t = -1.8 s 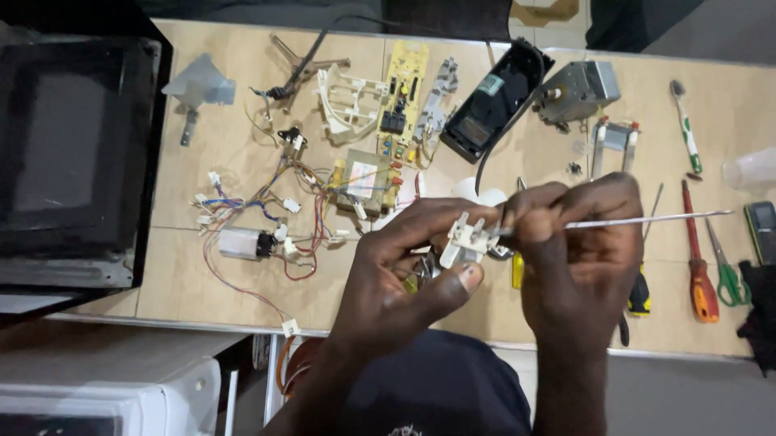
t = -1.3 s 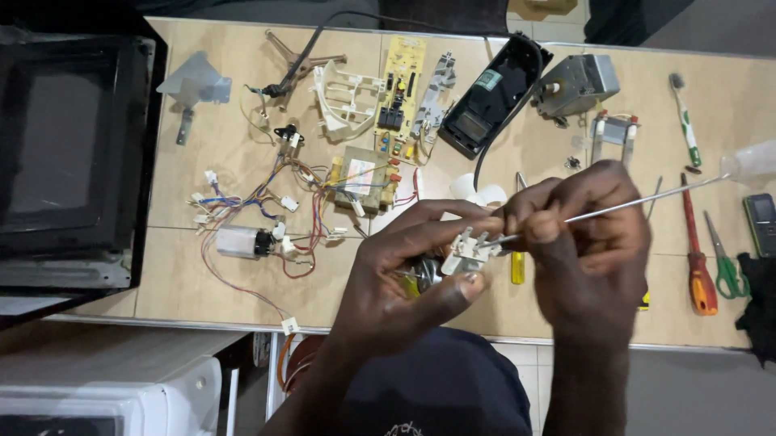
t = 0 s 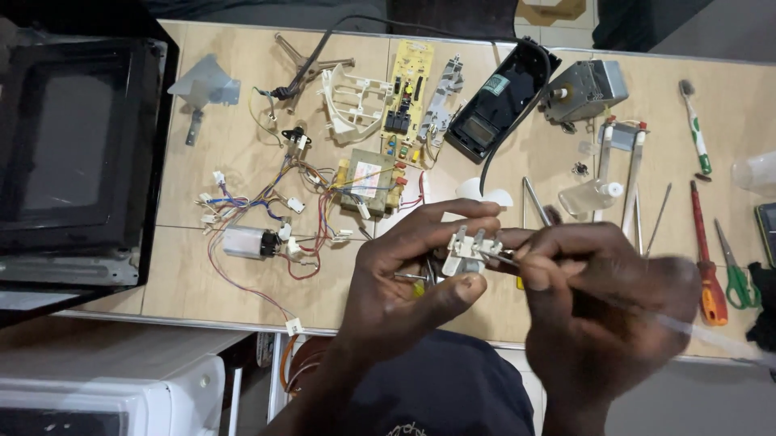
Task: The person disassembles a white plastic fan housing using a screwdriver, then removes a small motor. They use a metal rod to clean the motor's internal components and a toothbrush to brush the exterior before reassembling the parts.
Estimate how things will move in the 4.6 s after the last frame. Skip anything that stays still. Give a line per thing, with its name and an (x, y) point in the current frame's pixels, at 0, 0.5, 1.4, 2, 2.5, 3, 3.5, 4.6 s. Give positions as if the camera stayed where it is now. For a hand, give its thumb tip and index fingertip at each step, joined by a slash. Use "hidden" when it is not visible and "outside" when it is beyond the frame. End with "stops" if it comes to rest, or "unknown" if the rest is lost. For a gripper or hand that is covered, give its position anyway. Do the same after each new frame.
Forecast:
small fan motor with copper coil: (456, 260) (456, 264) (451, 260) (440, 277) (442, 285) (439, 284) (442, 292) (443, 308)
thin metal rod: (630, 310) (611, 348) (601, 331) (557, 322) (564, 350) (570, 347) (593, 329) (619, 311)
left hand: (482, 278)/(491, 224) (483, 277)/(483, 225) (465, 267)/(478, 221) (425, 236)/(476, 234) (428, 236)/(478, 239) (431, 235)/(478, 260) (440, 258)/(475, 250) (441, 258)/(476, 271)
right hand: (525, 249)/(529, 278) (527, 255)/(558, 296) (499, 263)/(532, 289) (502, 283)/(517, 299) (481, 295)/(513, 305) (486, 282)/(518, 301) (495, 281)/(533, 294) (523, 293)/(554, 289)

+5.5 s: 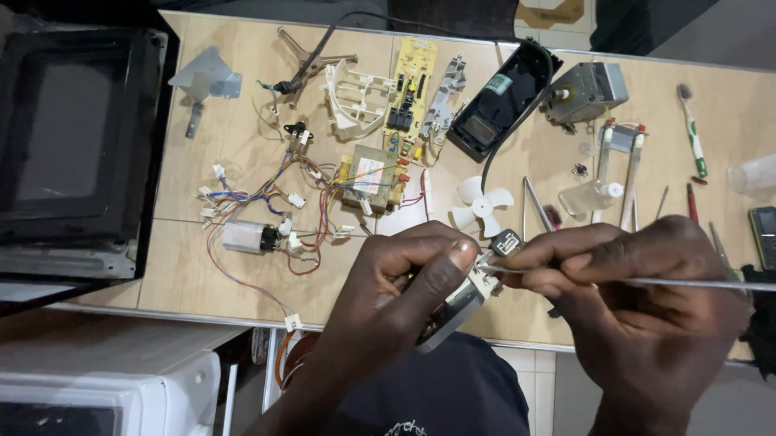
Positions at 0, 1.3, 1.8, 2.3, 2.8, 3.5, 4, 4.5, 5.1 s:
small fan motor with copper coil: (458, 303) (458, 306) (462, 305) (452, 302) (456, 303) (454, 292) (461, 301) (440, 282) (431, 280)
thin metal rod: (630, 280) (625, 336) (560, 363) (558, 361) (565, 359) (569, 359) (548, 344) (543, 316) (540, 327)
left hand: (467, 252)/(483, 276) (468, 253)/(456, 302) (465, 256)/(484, 275) (458, 245)/(436, 296) (459, 250)/(484, 276) (441, 236)/(499, 256) (467, 266)/(504, 266) (439, 242)/(482, 241) (411, 226)/(475, 237)
right hand: (534, 268)/(558, 253) (515, 299)/(553, 297) (498, 321)/(531, 324) (507, 347)/(546, 338) (509, 340)/(524, 319) (499, 330)/(544, 311) (465, 315)/(524, 310) (511, 294)/(514, 281) (528, 347)/(538, 312)

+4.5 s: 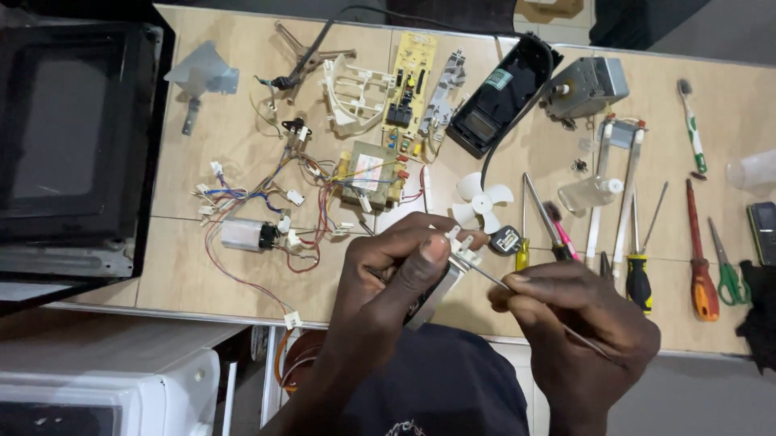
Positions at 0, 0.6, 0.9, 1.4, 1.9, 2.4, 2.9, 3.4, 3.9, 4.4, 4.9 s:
small fan motor with copper coil: (441, 281) (432, 279) (439, 285) (450, 298) (438, 300) (442, 290) (429, 278) (425, 283) (427, 285) (438, 282) (432, 276)
thin metal rod: (544, 315) (541, 327) (520, 339) (527, 365) (532, 315) (530, 311) (585, 291) (531, 318) (528, 314) (510, 310) (616, 276)
left hand: (441, 241)/(483, 240) (412, 224)/(476, 236) (427, 235)/(479, 246) (451, 272)/(494, 265) (453, 271)/(479, 257) (426, 239)/(481, 254) (407, 224)/(468, 236) (416, 241)/(471, 242) (431, 247)/(471, 241) (439, 237)/(476, 242) (424, 246)/(463, 223)
right hand: (512, 294)/(515, 280) (529, 346)/(539, 311) (498, 321)/(503, 307) (507, 346)/(504, 316) (530, 297)/(521, 290) (529, 302)/(518, 289) (625, 307)/(589, 284) (520, 305)/(513, 296) (522, 298)/(515, 292) (505, 308)/(502, 291) (651, 288)/(608, 258)

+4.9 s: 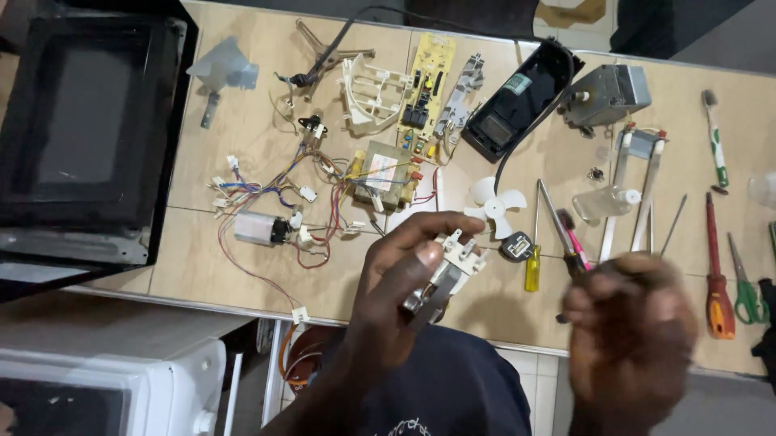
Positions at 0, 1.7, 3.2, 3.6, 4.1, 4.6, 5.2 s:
small fan motor with copper coil: (444, 280) (500, 317) (300, 206) (388, 247) (436, 267) (440, 273) (441, 275)
thin metal rod: (630, 288) (767, 274) (630, 336) (591, 327) (555, 369) (569, 349) (559, 335)
left hand: (438, 249)/(477, 228) (503, 307)/(495, 254) (301, 209)/(314, 181) (386, 255)/(388, 216) (436, 260)/(444, 242) (456, 258)/(460, 248) (457, 259)/(454, 247)
right hand: (666, 302)/(622, 269) (685, 243)/(727, 246) (666, 299)/(590, 271) (545, 281)/(545, 272) (501, 315)/(531, 336) (504, 287)/(538, 322) (509, 280)/(539, 302)

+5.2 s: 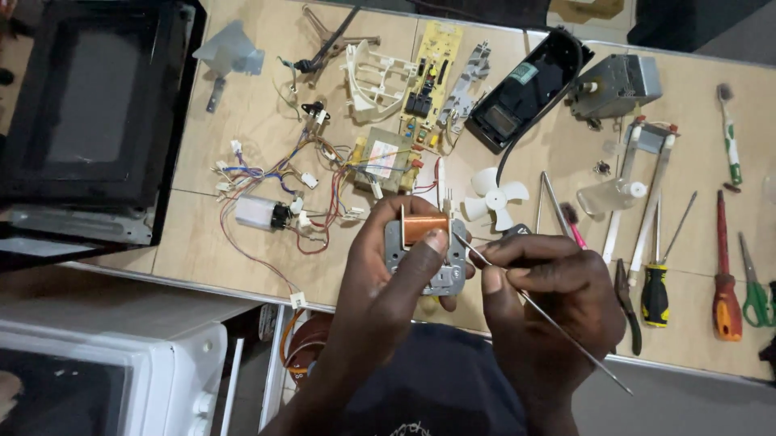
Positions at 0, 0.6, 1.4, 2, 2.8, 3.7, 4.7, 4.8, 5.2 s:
small fan motor with copper coil: (426, 251) (423, 250) (425, 247) (425, 253) (417, 258) (369, 230) (416, 235) (421, 233) (449, 231)
thin metal rod: (542, 314) (546, 298) (545, 288) (550, 290) (542, 302) (482, 263) stops
pink toothbrush: (578, 236) (578, 236) (578, 236) (578, 236) (578, 236) (578, 236) (584, 253) (545, 268) (480, 265)
left hand: (442, 234)/(441, 224) (441, 233)/(439, 224) (443, 231)/(441, 221) (444, 237)/(443, 233) (434, 235)/(435, 233) (329, 199)/(378, 197) (376, 190)/(417, 202) (379, 188)/(423, 198) (417, 194)/(442, 198)
right hand: (495, 258)/(524, 280) (492, 249)/(527, 271) (496, 246)/(531, 263) (501, 252)/(539, 268) (490, 266)/(519, 279) (483, 282)/(485, 277) (587, 270)/(586, 257) (557, 290)/(548, 261) (493, 293)/(490, 263)

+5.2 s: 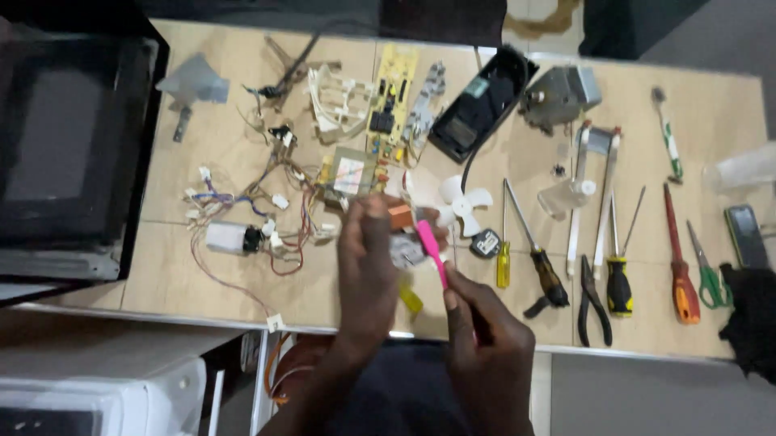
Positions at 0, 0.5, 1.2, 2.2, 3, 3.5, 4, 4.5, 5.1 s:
small fan motor with copper coil: (406, 233) (385, 233) (357, 193) (379, 198) (327, 178) (339, 171) (318, 159) (315, 167) (326, 176)
pink toothbrush: (438, 263) (454, 200) (437, 252) (434, 200) (416, 206) (398, 217) (408, 217) (429, 229) (385, 220)
left hand: (371, 200)/(398, 203) (347, 188)/(390, 195) (311, 165)/(371, 168) (355, 180)/(365, 166) (287, 174)/(320, 175) (300, 167)/(327, 166) (265, 164)/(297, 165) (293, 166)/(263, 126) (313, 186)/(298, 150)
right hand: (452, 288)/(448, 261) (475, 229)/(468, 213) (463, 277)/(460, 263) (470, 199)/(470, 200) (475, 212)/(472, 212) (444, 225)/(449, 243) (452, 226)/(451, 236) (476, 233)/(471, 238) (438, 216)/(441, 220)

